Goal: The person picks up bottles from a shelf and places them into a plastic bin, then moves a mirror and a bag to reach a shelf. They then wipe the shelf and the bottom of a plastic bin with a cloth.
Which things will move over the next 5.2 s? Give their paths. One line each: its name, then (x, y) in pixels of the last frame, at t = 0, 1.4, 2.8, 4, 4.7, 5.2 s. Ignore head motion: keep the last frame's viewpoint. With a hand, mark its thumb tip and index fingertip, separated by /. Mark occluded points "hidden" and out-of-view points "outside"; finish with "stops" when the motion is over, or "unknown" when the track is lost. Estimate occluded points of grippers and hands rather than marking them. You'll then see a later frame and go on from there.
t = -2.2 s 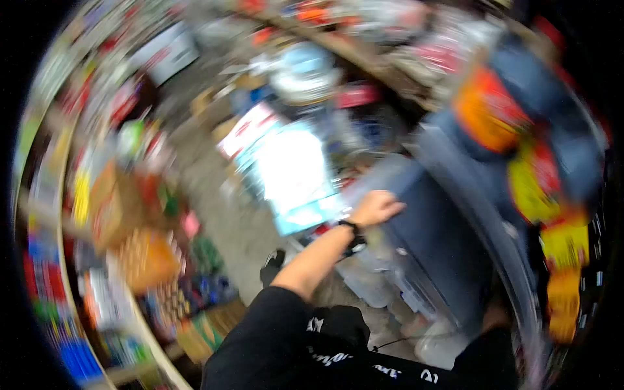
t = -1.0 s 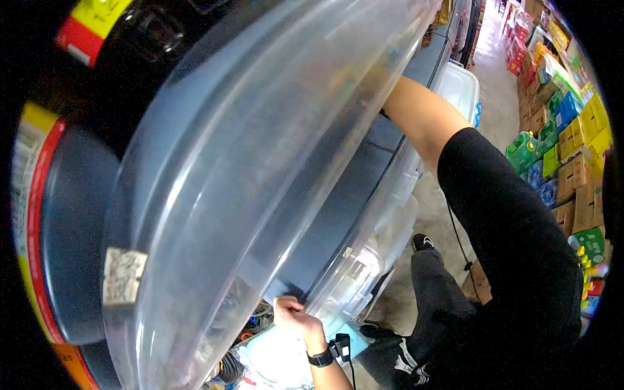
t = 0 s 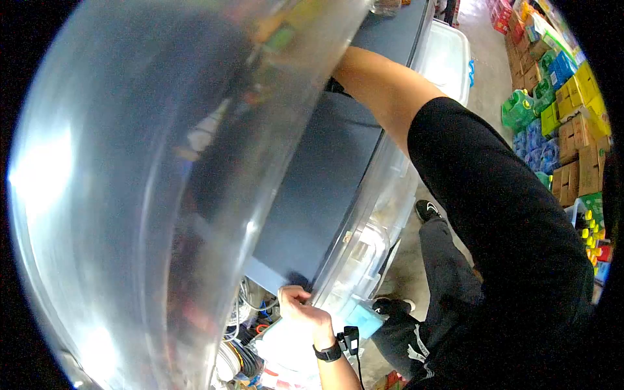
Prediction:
blue cleaning cloth: hidden (225, 149) (215, 173) (196, 226) (189, 273) (192, 253)
left hand: (283, 302)/(304, 299) (281, 313)/(296, 310) (281, 308)/(290, 311) (283, 307)/(290, 310) (292, 301)/(295, 311) (287, 299)/(292, 306)
right hand: (256, 43)/(268, 26) (211, 169)/(218, 142) (206, 196)/(211, 184) (187, 236)/(194, 230) (171, 265)/(175, 268) (167, 236)/(174, 241)

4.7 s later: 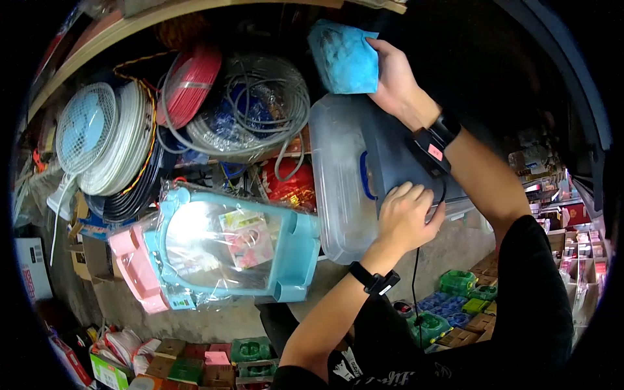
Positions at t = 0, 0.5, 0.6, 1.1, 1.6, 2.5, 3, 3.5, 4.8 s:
blue cleaning cloth: (345, 58) (405, 72) (421, 78) (504, 119) (477, 117) hidden hidden hidden (474, 128)
left hand: (440, 203)/(425, 211) (435, 197)/(428, 205) (435, 198)/(427, 206) (435, 197)/(426, 206) (434, 199)/(426, 207) (437, 191)/(427, 205) (434, 192)/(427, 204) (440, 197)/(430, 200) (436, 200)/(431, 206)
right hand: (369, 37)/(345, 38) (444, 56)/(422, 55) (463, 66)/(444, 61) (501, 123)/(505, 111) (465, 120)/(472, 116) unknown

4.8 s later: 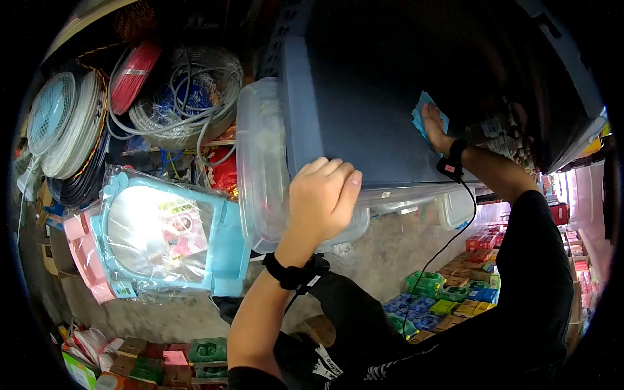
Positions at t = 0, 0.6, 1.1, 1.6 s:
blue cleaning cloth: (429, 116) (417, 111) (408, 107) (397, 102)
left hand: (352, 174)/(349, 183) (356, 177)/(350, 180) (356, 196)/(343, 196) (342, 210)/(330, 206)
right hand: (423, 104)/(430, 102) (412, 101)/(417, 97) (401, 97)/(411, 93) (385, 92)/(400, 88)

